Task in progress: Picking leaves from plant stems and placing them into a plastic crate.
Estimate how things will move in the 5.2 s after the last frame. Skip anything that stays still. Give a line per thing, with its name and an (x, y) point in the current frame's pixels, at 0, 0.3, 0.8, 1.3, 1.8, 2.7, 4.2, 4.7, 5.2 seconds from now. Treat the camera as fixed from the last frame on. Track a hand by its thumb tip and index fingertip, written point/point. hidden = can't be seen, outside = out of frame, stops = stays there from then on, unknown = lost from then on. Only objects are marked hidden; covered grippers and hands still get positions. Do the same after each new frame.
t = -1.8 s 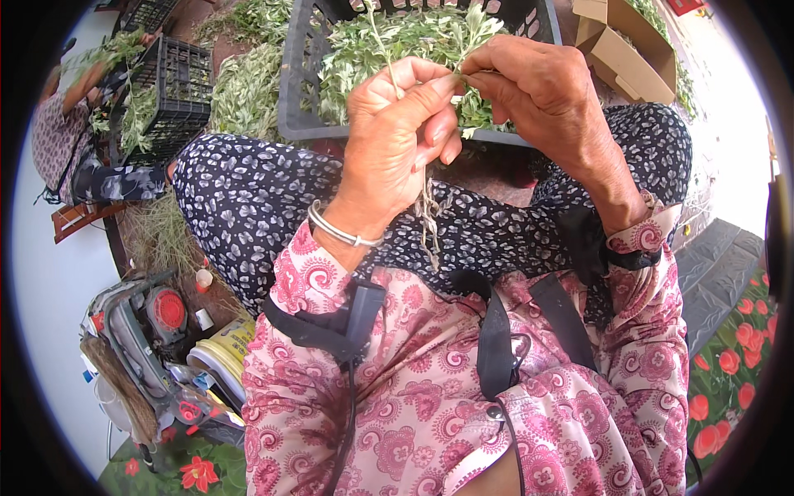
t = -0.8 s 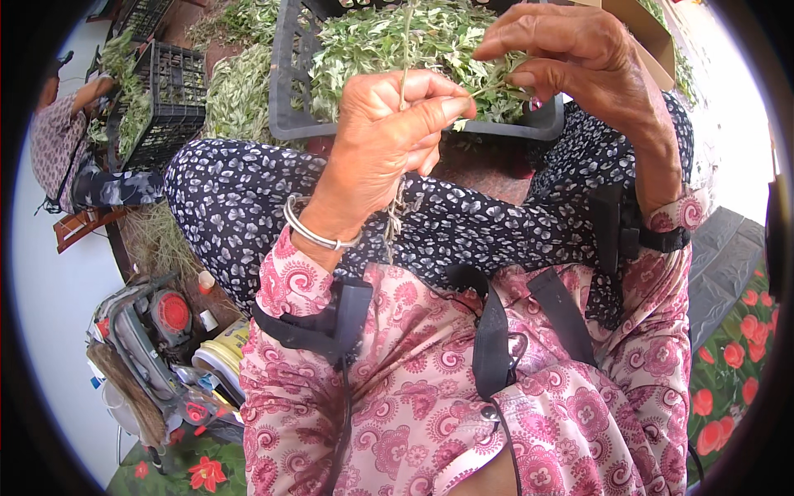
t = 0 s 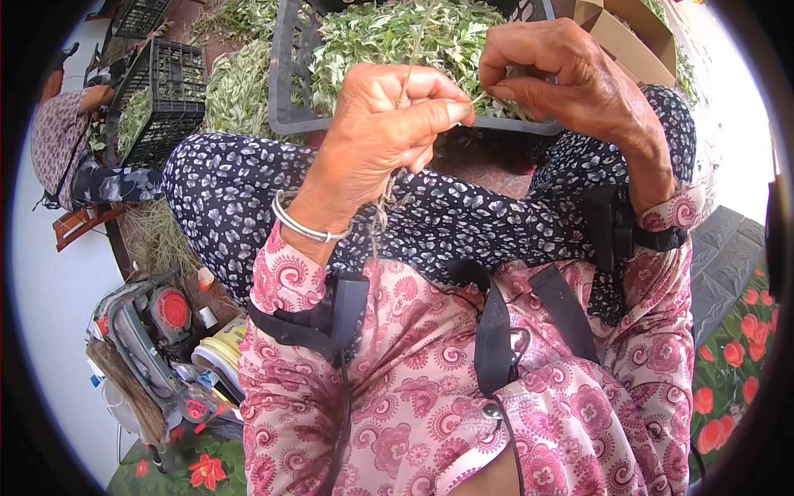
thin leafy plant stems: (402, 109) (403, 104) (403, 98) (374, 94) (374, 91) (392, 93) (388, 97) (368, 100) (371, 99)
left hand: (462, 102)/(469, 107) (462, 99)/(467, 105) (460, 90)/(467, 95) (430, 64)/(444, 73) (427, 63)/(443, 71) unknown
right hand: (500, 88)/(503, 81) (495, 85)/(495, 73) (487, 66)/(500, 55) (520, 4)/(516, 11) (505, 21)/(484, 10) (498, 37)/(499, 41) (503, 41)/(499, 40) (519, 15)/(503, 8) (502, 48)/(503, 57)

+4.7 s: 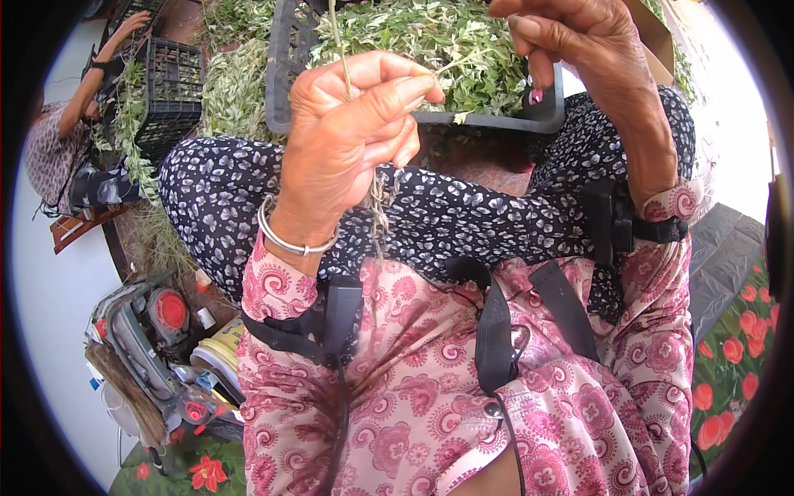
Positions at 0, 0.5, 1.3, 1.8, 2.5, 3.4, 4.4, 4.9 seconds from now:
thin leafy plant stems: (360, 109) (363, 108) (51, 320) hidden hidden hidden hidden hidden
long leafy plant stem: hidden hidden hidden hidden hidden hidden (159, 217) (101, 214)
short leafy plant stem: hidden hidden hidden hidden hidden hidden (138, 245) (84, 231)
left hand: (418, 75)/(435, 87) (420, 77)/(438, 88) (41, 329)/(50, 301) (279, 317)/(280, 318) (269, 216)/(262, 217) (276, 182)/(275, 177) (143, 237)/(148, 232) (64, 239)/(72, 219)
right hand: (516, 19)/(500, 12) (499, 54)/(499, 62) (509, 31)/(509, 20) (504, 52)/(503, 47) (510, 80)/(508, 77) (504, 100)/(499, 95) (500, 85)/(497, 83) (467, 52)/(464, 49)

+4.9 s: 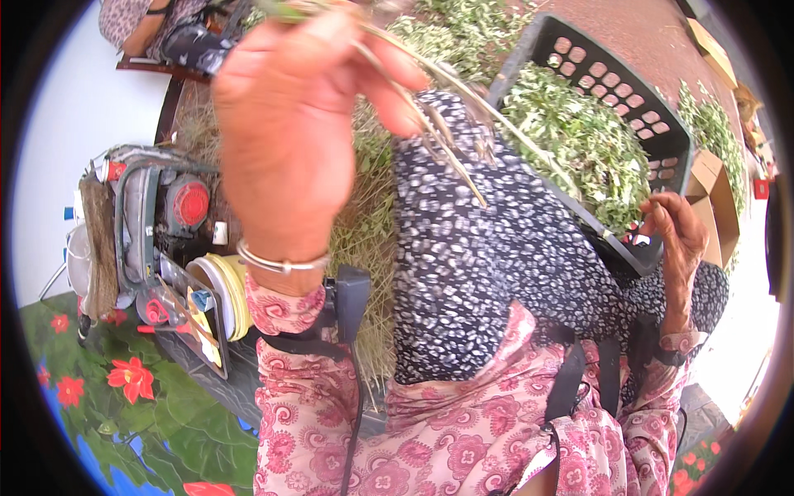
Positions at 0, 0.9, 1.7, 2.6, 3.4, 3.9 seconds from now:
long leafy plant stem: (459, 87) (678, 168) (665, 178) (652, 193) (648, 207) (641, 197)
short leafy plant stem: (372, 60) (611, 123) (636, 137) (637, 151) (634, 163) (629, 153)
left hand: (312, 25)/(360, 24) (620, 131)/(626, 136) (654, 170)/(654, 162) (656, 200)/(653, 197) (652, 208)/(651, 205) (651, 195)/(647, 198)
right hand: (658, 206)/(653, 200) (671, 214)/(657, 228) (654, 213)/(638, 213) (688, 201)/(682, 167) (679, 206)/(672, 194) (657, 218)/(663, 220)

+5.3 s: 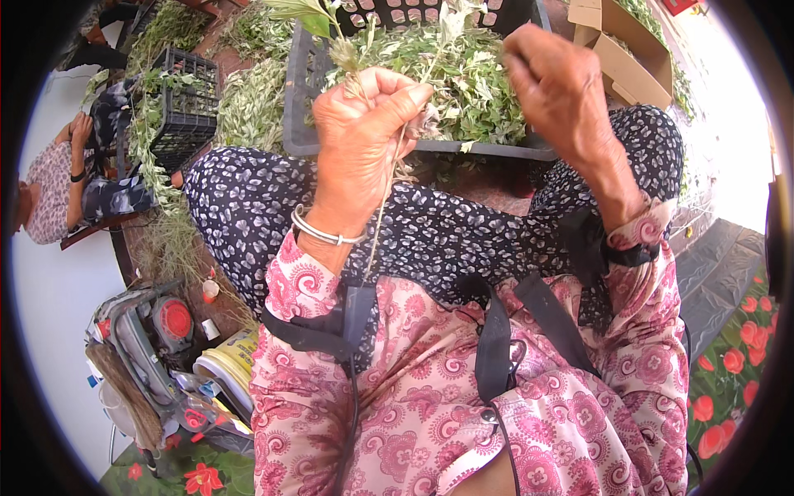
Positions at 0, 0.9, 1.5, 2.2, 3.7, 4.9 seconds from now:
long leafy plant stem: (412, 109) (418, 125) (407, 132) (414, 152) (410, 175) (412, 154)
short leafy plant stem: (352, 74) (369, 84) (358, 80) (387, 85) (384, 93) (372, 93)
left hand: (420, 89)/(417, 94) (441, 103)/(434, 104) (410, 85)/(423, 98) (434, 94)/(440, 104) (436, 108)/(448, 127) (411, 98)/(422, 111)
right hand: (505, 62)/(511, 61) (470, 78)/(486, 80) (485, 36)/(492, 10) (454, 64)/(474, 82) (473, 58)/(470, 64) (442, 79)/(450, 104)

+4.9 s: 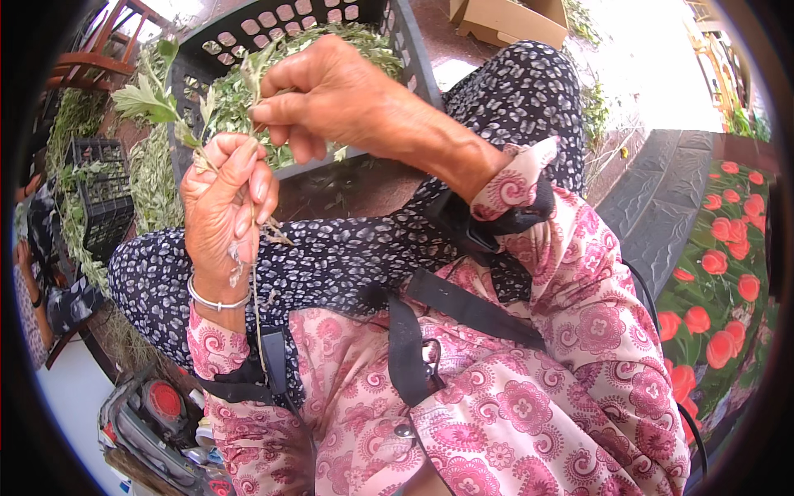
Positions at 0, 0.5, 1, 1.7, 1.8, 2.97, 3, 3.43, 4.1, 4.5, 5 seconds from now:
long leafy plant stem: (254, 198) (252, 205) (244, 218) (256, 231) (255, 233) (252, 226) (250, 229) (236, 249) (237, 234) (235, 236) (245, 239)
short leafy plant stem: (202, 155) (195, 149) (189, 148) (184, 159) (184, 160) (213, 158) (211, 159) (192, 165) (196, 160) (194, 163) (202, 165)
left hand: (239, 143)/(255, 150) (218, 141)/(235, 155) (217, 153)/(223, 154) (206, 160)/(221, 151) (206, 161)/(221, 153) (239, 166)/(252, 154) (243, 169)/(253, 157) (239, 175)/(246, 169) (233, 164)/(252, 169) (230, 169)/(248, 171) (245, 172)/(260, 173)
right hand: (255, 113)/(274, 134) (263, 187)/(262, 181) (258, 183)/(257, 167) (252, 198)/(258, 186) (250, 198)/(259, 189) (274, 155)/(286, 142) (276, 155)/(287, 142) (344, 19)/(347, 6) (274, 149)/(251, 108) (280, 126)/(280, 119) (292, 97)/(318, 96)

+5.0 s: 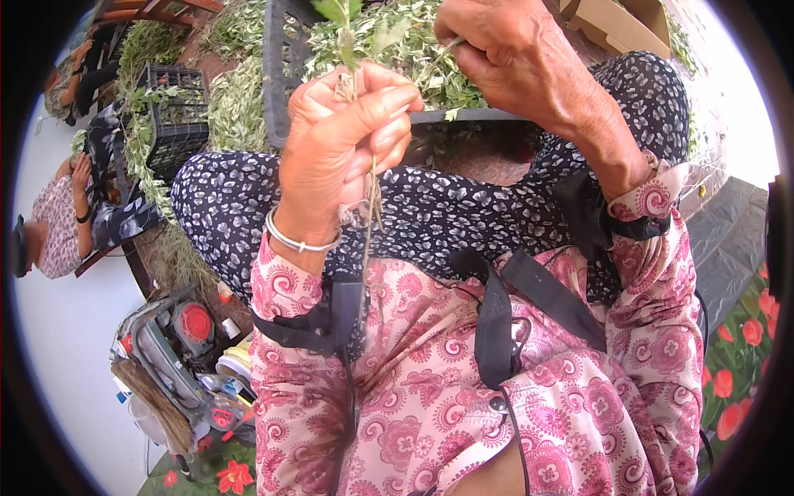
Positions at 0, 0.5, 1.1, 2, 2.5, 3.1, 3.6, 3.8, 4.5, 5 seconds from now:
long leafy plant stem: (375, 161) (373, 158) (383, 159) (435, 148) (434, 155) (411, 153) (402, 150) (391, 147) (391, 147) (398, 150)
short leafy plant stem: (350, 72) (346, 73) (359, 69) (425, 65) (443, 53) (414, 51) (392, 50) (364, 49) (386, 47) (407, 46)
left hand: (399, 90)/(413, 97) (387, 73)/(403, 85) (405, 89)/(416, 89) (424, 74)/(439, 89) (376, 54)/(411, 82) (421, 81)/(425, 105) (392, 66)/(406, 95) (371, 57)/(383, 87) (391, 69)/(400, 101) (410, 75)/(412, 100)
right hand: (453, 37)/(483, 43) (460, 44)/(463, 40) outside (427, 1)/(446, 28) outside (426, 1)/(400, 11) (414, 63)/(426, 58) (417, 79)/(427, 70) (415, 65)/(421, 66) (418, 33)/(420, 39)

